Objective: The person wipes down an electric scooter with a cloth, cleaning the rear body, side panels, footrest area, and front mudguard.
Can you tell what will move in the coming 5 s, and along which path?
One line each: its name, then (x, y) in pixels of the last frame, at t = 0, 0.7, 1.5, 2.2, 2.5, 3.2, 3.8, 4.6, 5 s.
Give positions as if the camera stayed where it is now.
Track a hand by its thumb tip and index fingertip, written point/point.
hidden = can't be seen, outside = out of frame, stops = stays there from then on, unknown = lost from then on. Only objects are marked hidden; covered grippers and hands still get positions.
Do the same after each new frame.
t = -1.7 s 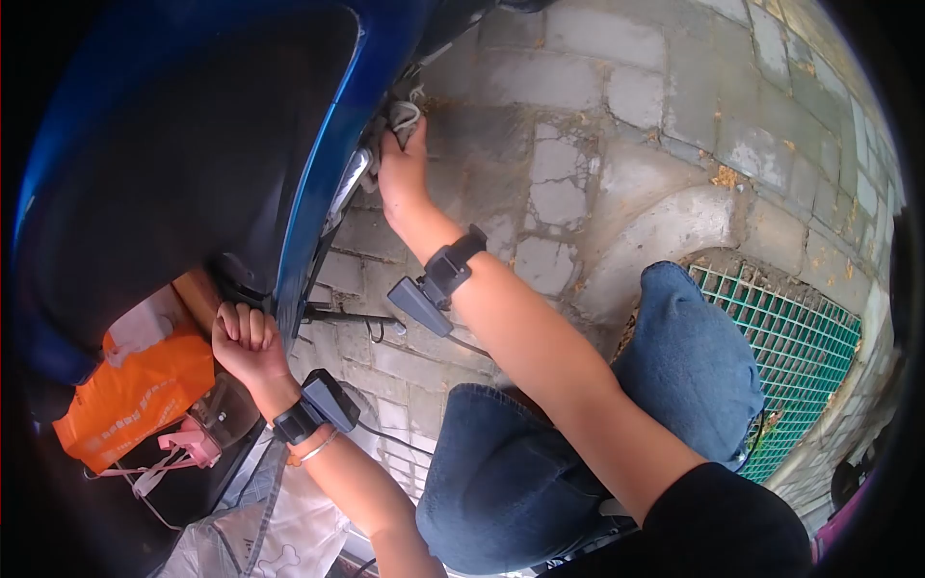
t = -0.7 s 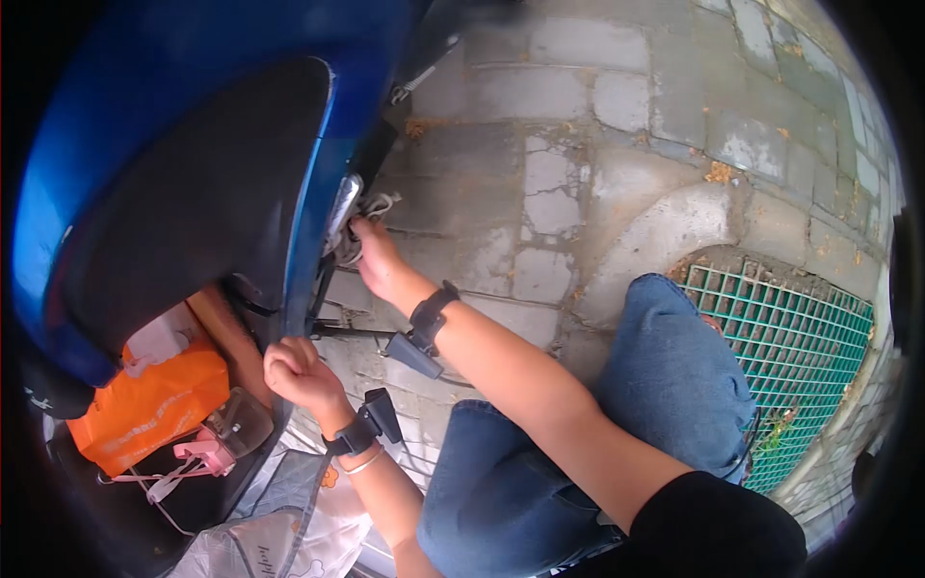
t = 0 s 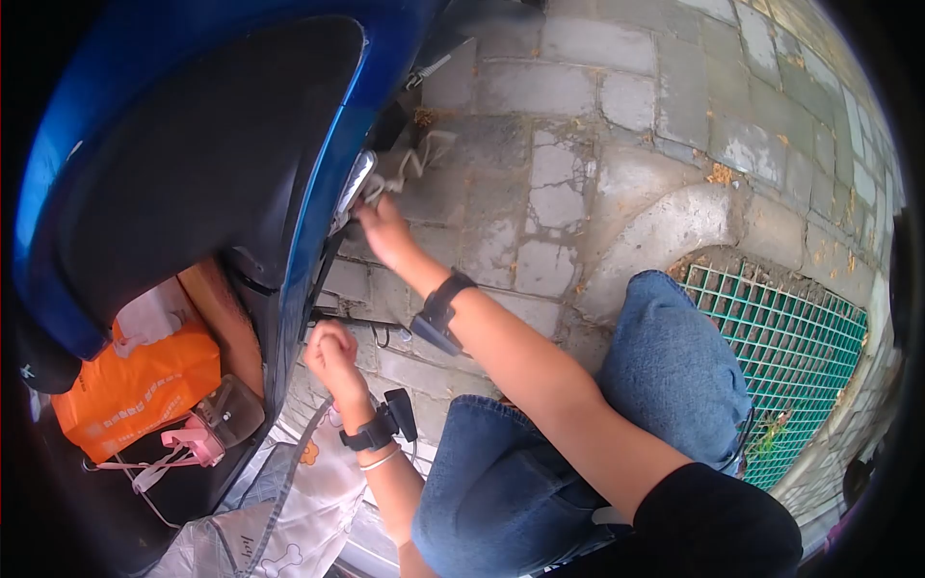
grey cleaning cloth: (393, 173) (346, 315) (364, 258) (365, 245) (365, 217) (355, 246) (339, 338) (316, 348) (316, 345)
left hand: (332, 334)/(342, 349) (331, 325)/(338, 306) (356, 261)/(368, 253) (337, 247)/(346, 238) (357, 217)/(359, 220) (343, 250)/(339, 242) (323, 343)/(327, 335) (308, 349)/(307, 346) (301, 345)/(303, 338)
right hand: (355, 202)/(351, 190) (339, 291)/(337, 304) (385, 246)/(377, 252) (407, 242)/(396, 244) (407, 229)/(400, 228) (403, 237)/(398, 239) (409, 233)/(403, 234) (410, 247)/(406, 245) (406, 241)/(402, 242)

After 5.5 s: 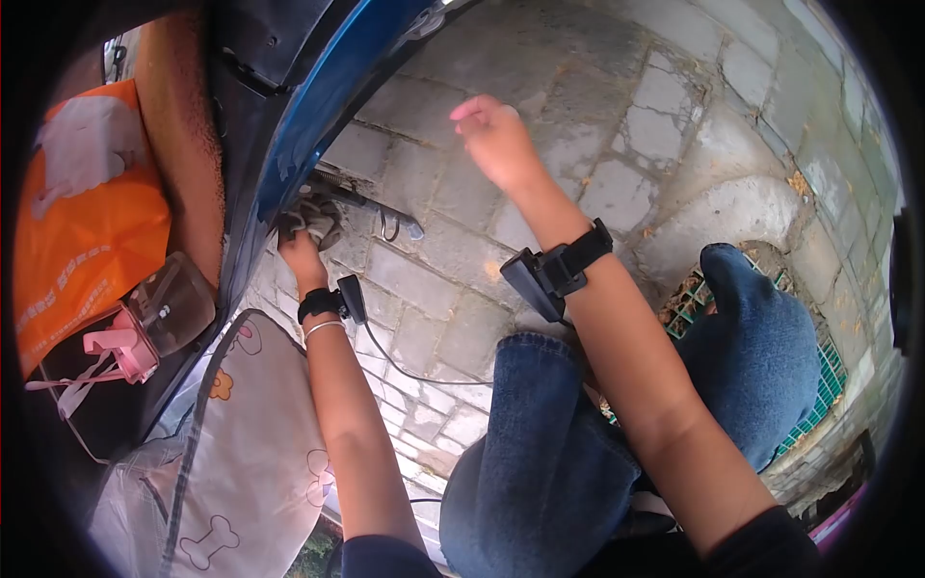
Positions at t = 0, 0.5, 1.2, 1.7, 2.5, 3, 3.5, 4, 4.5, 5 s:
grey cleaning cloth: (311, 220) (298, 234) (323, 208) (326, 246) (373, 128) (357, 129) (453, 72) outside (424, 74) hidden
left hand: (299, 217)/(299, 210) (286, 234)/(290, 223) (297, 207)/(308, 193) (311, 263)/(318, 236) (353, 123)/(361, 100) (353, 117)/(353, 112) (438, 62)/(439, 60) (637, 7)/outside (488, 169)/(462, 127) (478, 24)/(498, 7)
right hand: (464, 121)/(455, 117) (469, 124)/(460, 121) (468, 143)/(461, 141) (470, 133)/(463, 128) (499, 116)/(490, 109) (498, 128)/(486, 122) (516, 105)/(520, 90) (618, 7)/outside (444, 66)/(447, 54) unknown

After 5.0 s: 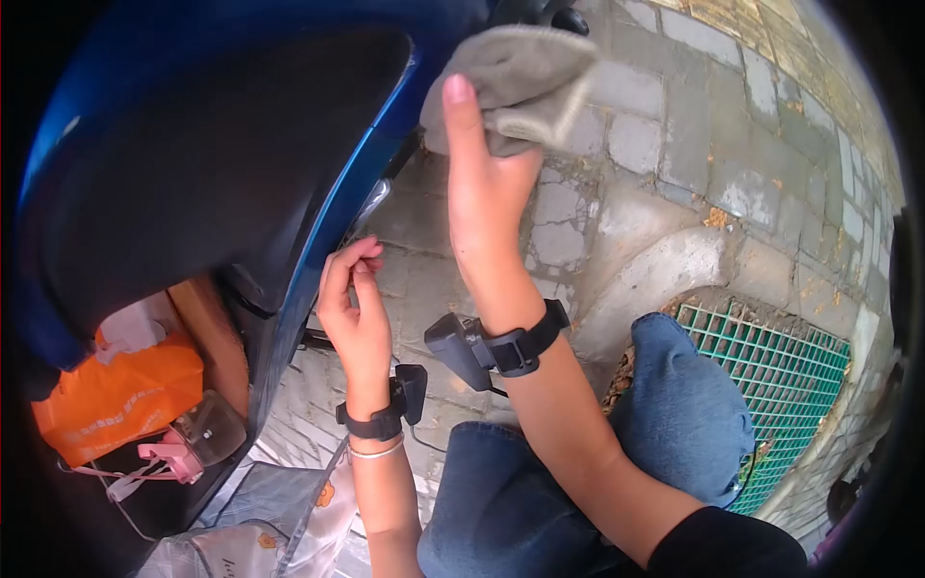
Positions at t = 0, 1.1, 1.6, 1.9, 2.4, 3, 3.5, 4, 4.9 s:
grey cleaning cloth: (513, 87) (388, 151) (411, 153) (326, 289) (331, 253) (284, 346) (294, 389) (279, 404) (280, 414)
left hand: (362, 262)/(372, 245) (335, 329)/(349, 326) (337, 319)/(347, 310) (301, 336)/(310, 337) (320, 333)/(300, 310) (268, 401)/(252, 389) (260, 472)/(251, 470) (280, 505)/(271, 505) (286, 510)/(278, 508)
right hand: (454, 83)/(471, 67) (399, 191)/(375, 133) (407, 150)/(400, 120) (325, 303)/(318, 277) (310, 267)/(317, 229) (290, 369)/(303, 346) (311, 395)/(297, 369) (299, 405)/(281, 399) (292, 402)/(276, 399)

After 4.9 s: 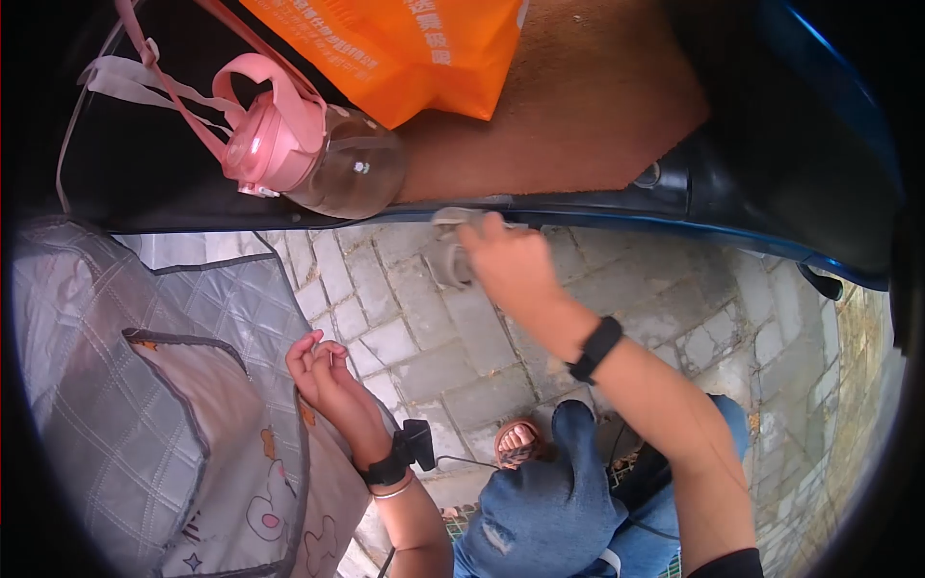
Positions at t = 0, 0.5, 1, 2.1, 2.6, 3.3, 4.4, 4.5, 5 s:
grey cleaning cloth: (452, 249) (708, 264) (769, 284) (735, 268) hidden hidden hidden (885, 312) (829, 295)
left hand: (321, 351)/(308, 338) (358, 334)/(345, 319) (397, 316)/(384, 296) (455, 308)/(457, 303) (560, 265)/(559, 251) (649, 252)/(654, 250) (667, 278)/(677, 279) (683, 283)/(694, 287) (704, 313)/(710, 322)
right hand: (487, 255)/(474, 232) (731, 297)/(722, 243) (787, 310)/(786, 257) (752, 290)/(756, 257) unknown

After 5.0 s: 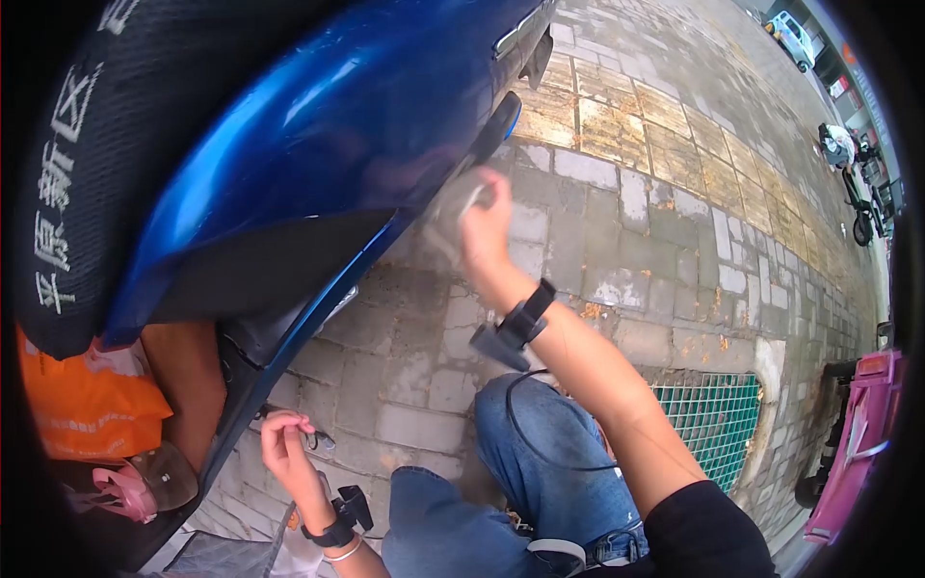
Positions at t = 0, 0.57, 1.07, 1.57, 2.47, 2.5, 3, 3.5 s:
grey cleaning cloth: (454, 214) (378, 415) (592, 301) (760, 386) hidden hidden hidden hidden
left hand: (292, 421)/(297, 422) (313, 470)/(314, 452) unknown
right hand: (450, 194)/(473, 173) (388, 384)/(331, 373) (596, 307)/(555, 231) (754, 397)/(753, 343) unknown

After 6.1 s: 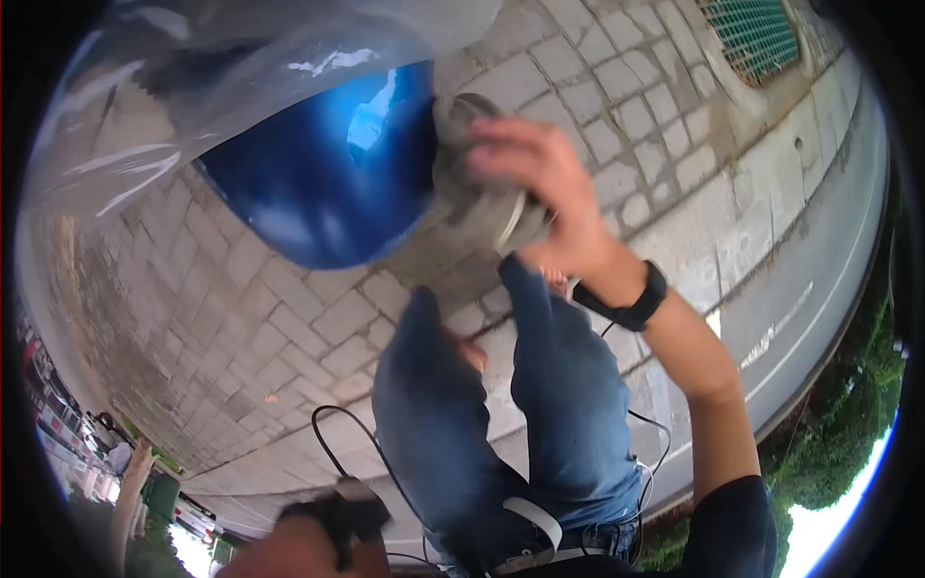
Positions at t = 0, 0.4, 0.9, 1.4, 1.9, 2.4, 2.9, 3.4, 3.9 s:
grey cleaning cloth: (481, 181) (392, 171) (455, 203) (391, 146) (432, 88) (448, 77) (459, 93) (450, 92) (457, 96)
right hand: (500, 222)/(475, 164) (371, 264)/(353, 260) (444, 228)/(456, 180) (376, 173)/(366, 90) (399, 105)/(451, 5) (431, 92)/(460, 30) (446, 109)/(462, 59) (440, 114)/(440, 54) (442, 110)/(447, 55)

